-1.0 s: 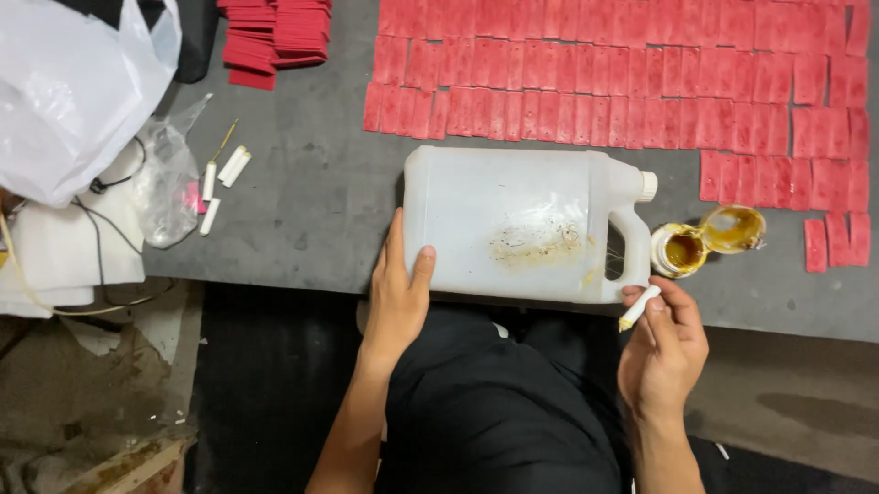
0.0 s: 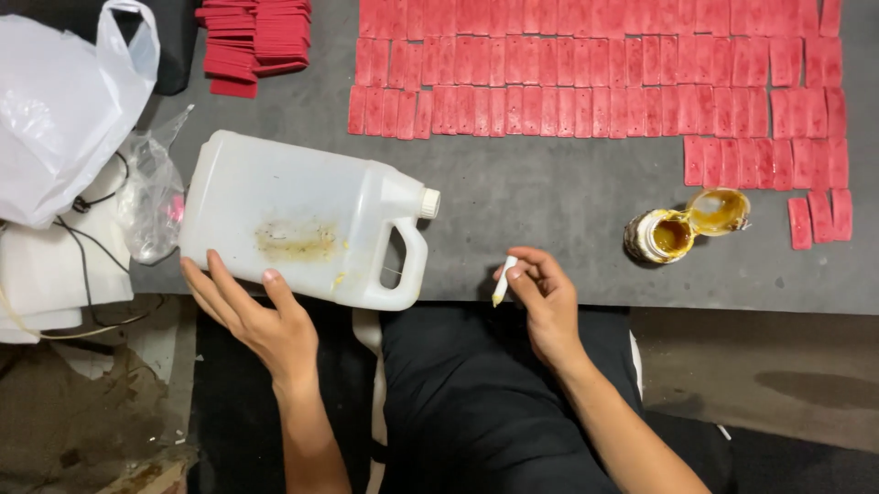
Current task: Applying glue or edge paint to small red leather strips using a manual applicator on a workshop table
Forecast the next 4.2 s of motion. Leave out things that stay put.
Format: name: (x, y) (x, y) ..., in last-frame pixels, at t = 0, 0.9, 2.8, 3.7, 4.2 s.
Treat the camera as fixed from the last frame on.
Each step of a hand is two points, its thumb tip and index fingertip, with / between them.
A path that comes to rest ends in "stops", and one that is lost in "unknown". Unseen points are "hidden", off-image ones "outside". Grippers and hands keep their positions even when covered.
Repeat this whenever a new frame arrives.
translucent plastic jug with glue stain: (302, 222) (307, 211) hidden (316, 208) (316, 208)
white glue applicator stick: (504, 280) (567, 256) hidden hidden hidden
small flip-top glue jar: (661, 236) (661, 236) (661, 236) (661, 254) (654, 245)
left hand: (272, 271)/(215, 254) (438, 259)/(430, 247) (517, 250)/(513, 216) (647, 282)/(659, 217) (646, 267)/(650, 223)
right hand: (509, 270)/(510, 251) (575, 254)/(589, 239) outside (759, 244)/(725, 212) (653, 269)/(646, 252)

